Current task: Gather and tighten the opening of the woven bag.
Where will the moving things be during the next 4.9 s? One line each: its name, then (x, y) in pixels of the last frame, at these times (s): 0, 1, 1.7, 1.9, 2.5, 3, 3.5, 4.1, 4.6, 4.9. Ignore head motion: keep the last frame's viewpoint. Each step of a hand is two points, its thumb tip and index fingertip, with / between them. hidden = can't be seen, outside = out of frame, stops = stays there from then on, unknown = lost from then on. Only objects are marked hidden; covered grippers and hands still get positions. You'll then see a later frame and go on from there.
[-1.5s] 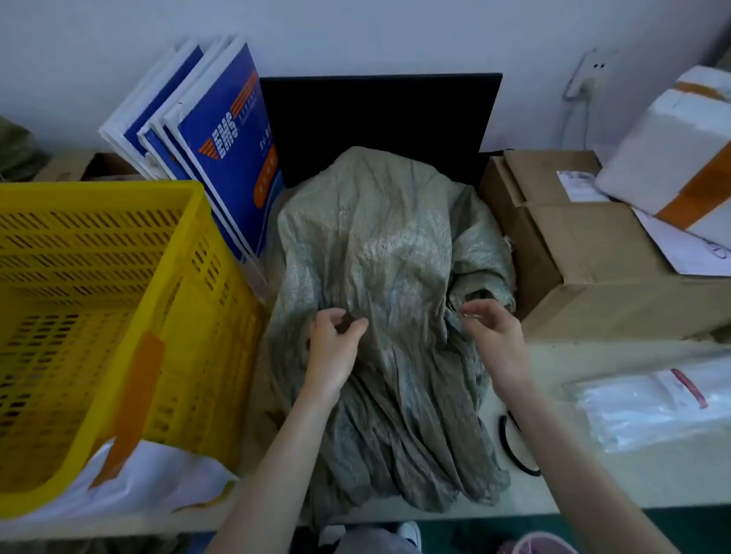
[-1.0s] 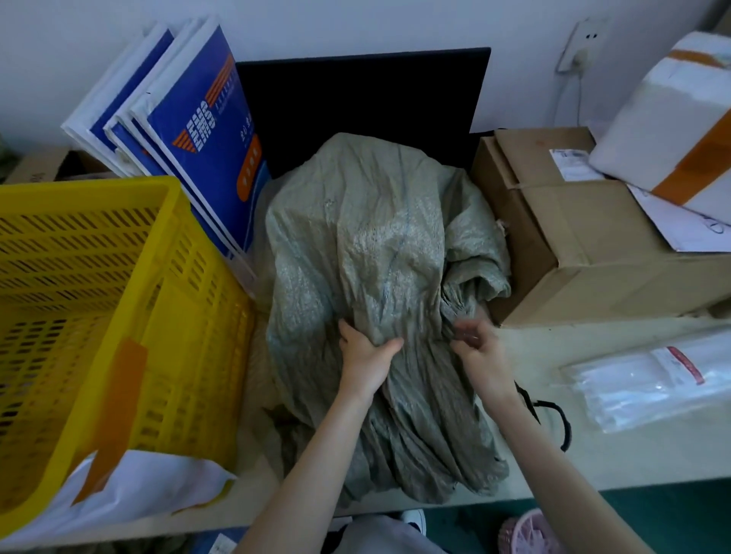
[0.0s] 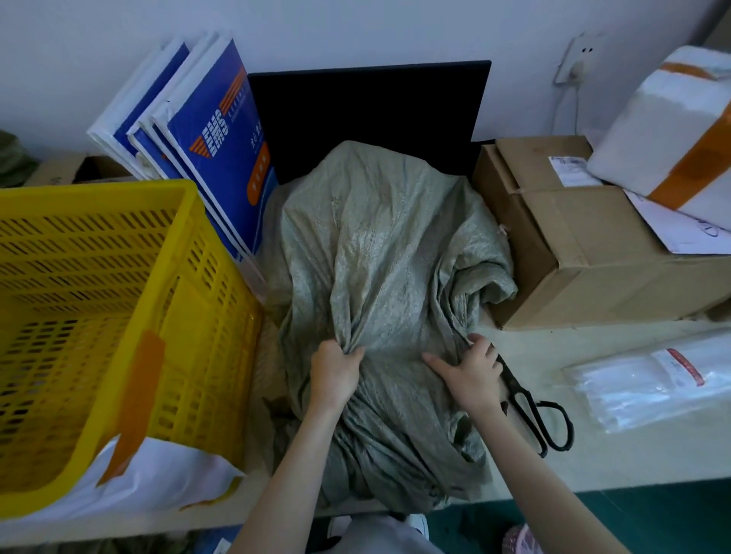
gray-green woven bag: (391, 320) (386, 313) (387, 312) (388, 313) (389, 312) (388, 311) (384, 308) (385, 304) (385, 293) (387, 288)
left hand: (362, 343)/(356, 349) (359, 328)/(333, 337) (361, 342)/(348, 342) (366, 342)/(342, 351) (376, 325)/(358, 342) (397, 344)/(376, 359) (372, 350)/(360, 352) (415, 357)/(393, 345) (396, 351)/(364, 320) (377, 299)/(386, 321)
right hand: (424, 356)/(467, 342) (409, 340)/(407, 345) (417, 353)/(406, 342) (413, 343)/(404, 341) (423, 337)/(420, 334) (416, 323)/(422, 325) (437, 309)/(440, 303) (398, 329)/(385, 319) (373, 299)/(369, 293) (390, 297)/(380, 288)

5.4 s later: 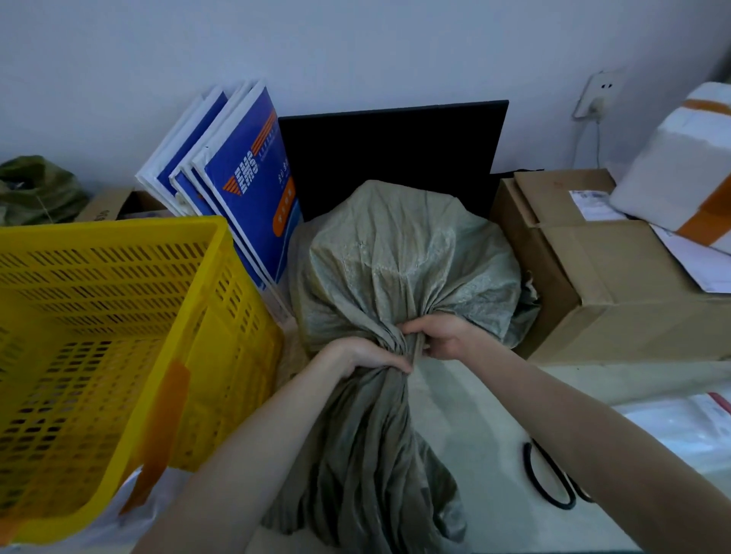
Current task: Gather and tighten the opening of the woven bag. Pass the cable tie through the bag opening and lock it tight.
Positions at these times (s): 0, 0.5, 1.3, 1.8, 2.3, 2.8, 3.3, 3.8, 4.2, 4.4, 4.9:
gray-green woven bag: (402, 318) (400, 333) (399, 347) (398, 346) (398, 346) (404, 347) (401, 344) (401, 346) (403, 349) (397, 345) (408, 307)
white cable tie: hidden hidden hidden (641, 420) (551, 399) (520, 398) (501, 388) (432, 384) (416, 378) (408, 375) (372, 355)
left hand: (417, 366)/(398, 357) (404, 370)/(409, 370) (419, 371)/(409, 363) (417, 373)/(407, 366) (419, 374)/(402, 370) (420, 378)/(410, 375) (412, 372)/(400, 363) (413, 375)/(374, 362) (339, 355)/(366, 370) (349, 370)/(353, 359) (291, 336)/(305, 334)
right hand: (395, 334)/(390, 330) (463, 359)/(459, 346) (613, 437)/(590, 413) (571, 391)/(570, 394) (483, 364)/(474, 353) (433, 377)/(434, 372) (489, 384)/(490, 388) (414, 381)/(404, 379) (419, 386)/(417, 391) (409, 377)/(408, 386) (438, 350)/(454, 346)

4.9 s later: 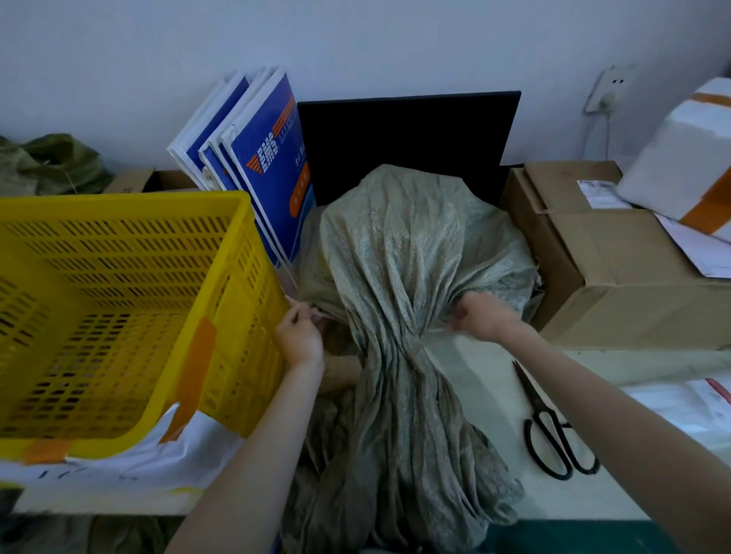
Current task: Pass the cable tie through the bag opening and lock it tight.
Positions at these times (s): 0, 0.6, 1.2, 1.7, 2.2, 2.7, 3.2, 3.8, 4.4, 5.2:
white cable tie: (383, 329) (429, 287) (438, 243) (432, 252) (431, 252) (427, 257) (430, 253) (429, 253) (437, 259) (431, 269)
left hand: (306, 308)/(319, 307) (374, 244)/(380, 243) (412, 245)/(417, 254) (411, 257)/(415, 263) (407, 255)/(412, 260) (418, 246)/(422, 256) (424, 249)/(426, 260) (426, 249)/(431, 259) (436, 258)/(434, 257) (404, 278)/(402, 279)
right hand: (446, 326)/(460, 323) (446, 274)/(441, 268) (444, 236)/(443, 231) (434, 243)/(429, 242) (440, 241)/(439, 246) (430, 267)/(424, 260) (439, 251)/(435, 253) (433, 259)/(431, 255) (443, 260)/(441, 261) (481, 268)/(482, 265)

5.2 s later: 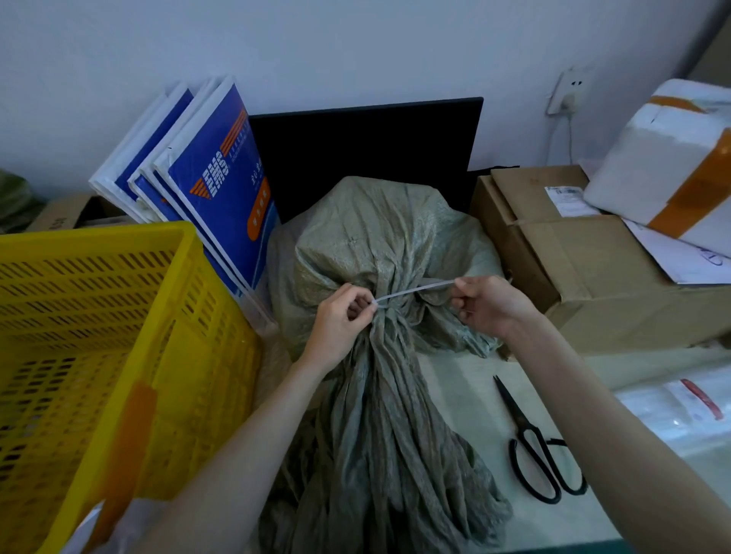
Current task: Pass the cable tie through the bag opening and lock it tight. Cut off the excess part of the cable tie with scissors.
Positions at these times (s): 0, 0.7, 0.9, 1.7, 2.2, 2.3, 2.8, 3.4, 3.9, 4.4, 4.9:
white cable tie: (402, 294) (398, 294) (401, 293) (419, 299) (376, 320) (354, 289) (317, 297) (310, 295) (306, 301) (299, 315) (293, 319)
black scissors: (533, 442) (533, 442) (533, 442) (533, 442) (533, 442) (533, 442) (535, 441) (537, 448) (540, 426) (476, 384) (431, 362)
left hand: (373, 306)/(372, 307) (391, 310)/(384, 310) (389, 308)/(383, 310) (376, 322)/(375, 323) (373, 325)/(369, 325) (369, 323)/(370, 325) (359, 327)/(364, 330) (359, 325)/(359, 330) (358, 327)/(358, 331) (342, 327)/(349, 328) (315, 319)/(322, 324)
right hand: (454, 289)/(455, 287) (405, 277)/(416, 301) (413, 277)/(425, 304) (459, 280)/(458, 305) (447, 297)/(444, 314) (448, 321)/(448, 332) (527, 436)/(530, 424) (527, 451)/(548, 454) (513, 412)/(531, 435) (449, 373)/(486, 385) (418, 366)/(451, 334)

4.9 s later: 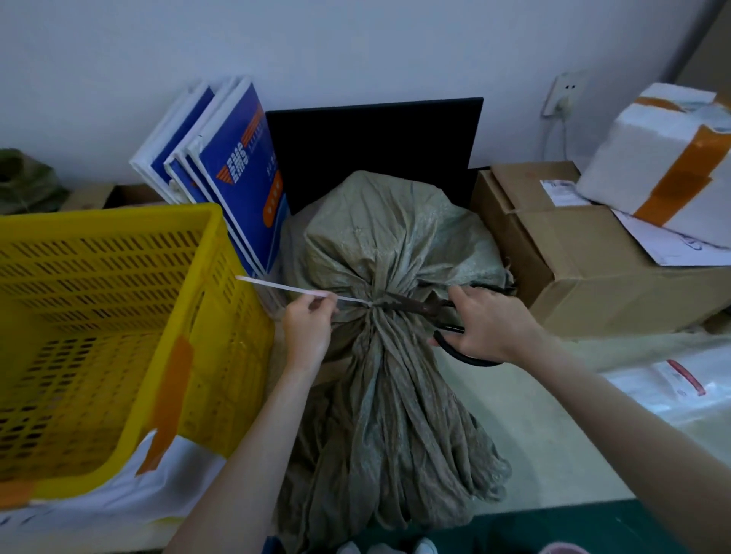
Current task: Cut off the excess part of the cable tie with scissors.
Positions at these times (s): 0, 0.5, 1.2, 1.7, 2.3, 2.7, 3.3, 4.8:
white cable tie: (311, 292) (310, 283) (316, 266) (313, 265) (281, 262) (300, 289) (352, 312) (540, 441)
black scissors: (440, 318) (406, 297) (401, 295) (401, 300) (421, 304) (482, 334) (534, 405) (536, 416)
left hand: (331, 293)/(337, 297) (343, 288)/(347, 290) (347, 278)/(352, 281) (343, 276)/(348, 277) (303, 261)/(317, 263) (324, 287)/(337, 287) (377, 318)/(392, 324) (491, 411)/(472, 416)
right hand: (426, 332)/(456, 305) (403, 305)/(399, 265) (395, 316)/(397, 271) (398, 319)/(409, 281) (412, 319)/(435, 297) (468, 342)/(498, 356) (527, 405)/(543, 428) (579, 458)/(560, 464)

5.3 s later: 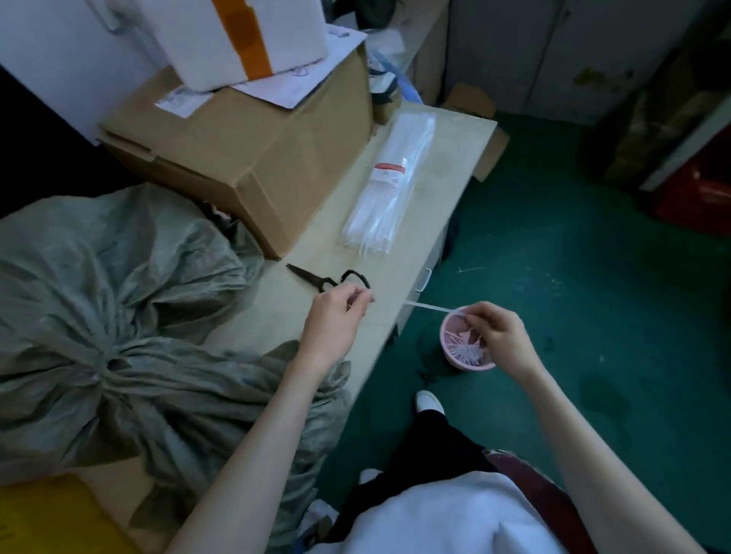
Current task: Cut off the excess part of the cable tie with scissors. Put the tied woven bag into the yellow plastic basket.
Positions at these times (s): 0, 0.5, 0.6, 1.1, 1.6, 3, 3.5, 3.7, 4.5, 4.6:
gray-green woven bag: (126, 360) (126, 360) (126, 360) (126, 360) (126, 360) (178, 339) (191, 332) (189, 337) (150, 323) (151, 320)
white cable tie: (436, 308) (512, 289) (517, 302) (495, 314) (489, 292) hidden hidden hidden hidden hidden
left hand: (369, 294)/(370, 307) (443, 262)/(452, 271) (449, 259)/(459, 267) (437, 247)/(446, 252) (427, 248)/(439, 252) (192, 383)/(113, 439) (239, 378)/(173, 420) (219, 402)/(170, 415) (55, 435)/outside (80, 420)/outside
right hand: (470, 320)/(463, 323) (535, 333)/(528, 332) (531, 334)/(527, 332) (501, 320)/(502, 321) (509, 286)/(503, 280) (194, 332)/(182, 333) (206, 313)/(189, 315) (209, 306)/(191, 309) (66, 401)/(60, 382) (43, 390)/(52, 371)

